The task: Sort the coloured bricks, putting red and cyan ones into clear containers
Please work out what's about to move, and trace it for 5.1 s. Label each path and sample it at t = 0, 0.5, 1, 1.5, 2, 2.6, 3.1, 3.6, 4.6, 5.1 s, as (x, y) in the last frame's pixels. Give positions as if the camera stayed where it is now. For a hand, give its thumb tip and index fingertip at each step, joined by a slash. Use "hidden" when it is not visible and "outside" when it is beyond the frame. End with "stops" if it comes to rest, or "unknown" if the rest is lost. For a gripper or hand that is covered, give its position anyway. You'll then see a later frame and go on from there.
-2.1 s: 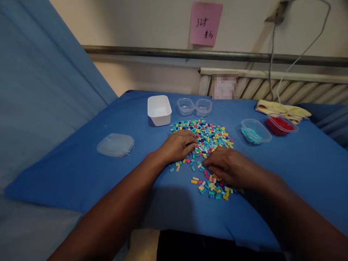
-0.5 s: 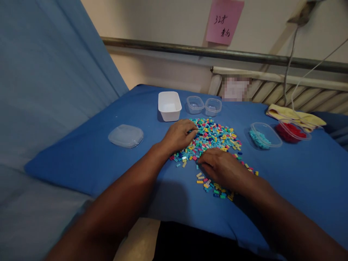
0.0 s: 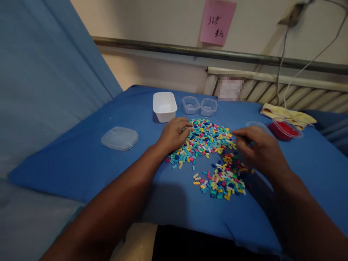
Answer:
left hand: (190, 129)/(193, 128) (187, 126)/(189, 127) (186, 126)/(189, 127) (186, 126)/(190, 127) (186, 127)/(190, 128) (194, 132)/(197, 132) (202, 148)/(205, 147) (203, 151)/(207, 153) (187, 126)/(188, 126) (188, 125)/(189, 127)
right hand: (237, 140)/(231, 135) (258, 132)/(256, 128) (201, 161)/(191, 156) (202, 163)/(195, 163) (197, 171)/(194, 174) (195, 172)/(196, 172) (258, 127)/(254, 126) (253, 129)/(246, 127) (229, 144)/(221, 141) (224, 143)/(221, 145)

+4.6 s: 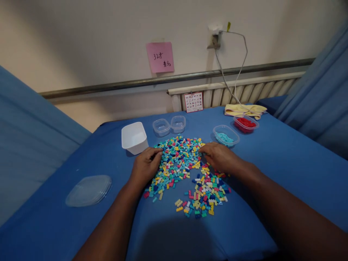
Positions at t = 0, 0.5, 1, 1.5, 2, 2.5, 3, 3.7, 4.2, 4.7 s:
right hand: (207, 156)/(200, 155) (202, 157)/(202, 159) (203, 159)/(196, 155) (227, 133)/(223, 131) (206, 157)/(204, 159) (201, 158)/(201, 161) (219, 135)/(216, 134) (200, 162)/(200, 165) (203, 164)/(198, 166) (204, 166)/(200, 169)

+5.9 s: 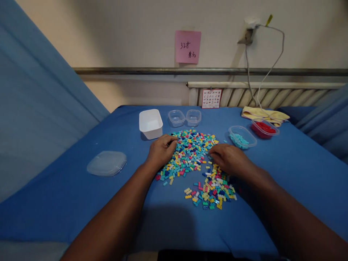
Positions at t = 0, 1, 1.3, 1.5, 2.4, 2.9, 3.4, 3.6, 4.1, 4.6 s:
right hand: (212, 155)/(210, 157) (245, 131)/(238, 130) (221, 145)/(213, 141) (222, 148)/(212, 145) (217, 150)/(211, 147) (215, 151)/(210, 150) (226, 138)/(222, 138) (226, 142)/(223, 143) (223, 146)/(219, 145) (228, 148)/(224, 148)

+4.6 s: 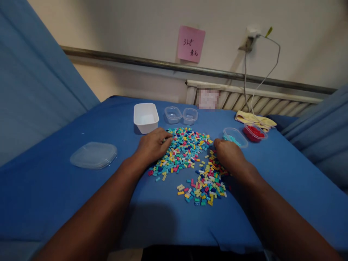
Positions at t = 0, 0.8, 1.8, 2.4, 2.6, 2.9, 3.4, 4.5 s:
left hand: (171, 140)/(173, 139) (186, 157)/(187, 159) (179, 146)/(181, 145) (178, 147)/(180, 146) (175, 145)/(178, 145) (177, 152)/(180, 154) (182, 163)/(184, 166) (178, 170)/(187, 172)
right hand: (221, 149)/(217, 149) (217, 151)/(211, 151) (214, 142)/(211, 143) (205, 151)/(203, 153) (205, 152)/(200, 151) (228, 139)/(222, 137) (239, 137)/(234, 134) (203, 157)/(197, 157)

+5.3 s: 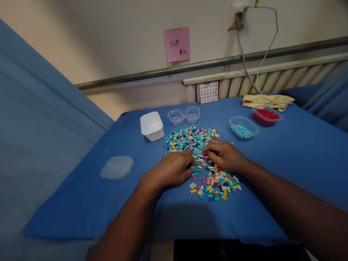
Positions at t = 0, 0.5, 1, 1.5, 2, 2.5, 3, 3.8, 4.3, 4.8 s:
clear container of cyan bricks: (243, 128) (242, 127) (223, 130) (224, 131) (231, 130) stops
pile of mixed coloured bricks: (202, 159) (202, 159) (202, 159) (202, 159) (202, 159) (202, 159) (200, 158) (197, 159) (197, 158) (200, 166)
left hand: (192, 171)/(194, 168) (192, 170)/(196, 170) (190, 163)/(195, 162) (213, 131)/(217, 128) (215, 125)/(217, 122) (176, 172)/(179, 172) (194, 172)/(192, 152) (192, 174)/(188, 154) (164, 165)/(167, 153) (186, 178)/(188, 163)
right hand: (209, 153)/(203, 155) (237, 123)/(244, 112) (219, 132)/(226, 121) (233, 129)/(231, 131) (247, 119)/(246, 122) (228, 165)/(226, 165) (206, 184)/(201, 159) (208, 195)/(197, 166) (203, 222)/(187, 192) (209, 146)/(205, 148)

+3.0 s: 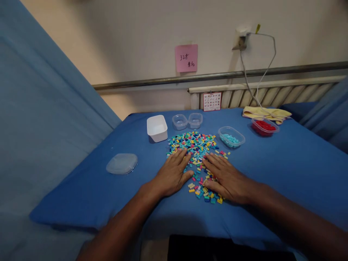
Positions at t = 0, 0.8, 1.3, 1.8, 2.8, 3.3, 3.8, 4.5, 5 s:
left hand: (193, 173)/(192, 155) (191, 175)/(189, 156) (166, 164)/(169, 154) (186, 178)/(188, 164) (184, 149)/(187, 147) (175, 140)/(177, 140) (178, 144)/(180, 145) stops
right hand: (204, 185)/(201, 162) (205, 195)/(196, 168) (198, 219)/(185, 191) (209, 150)/(205, 152) (212, 154)/(207, 154) (212, 157)/(210, 158) (225, 136)/(222, 134) (205, 156)/(204, 159) (205, 160)/(204, 159)

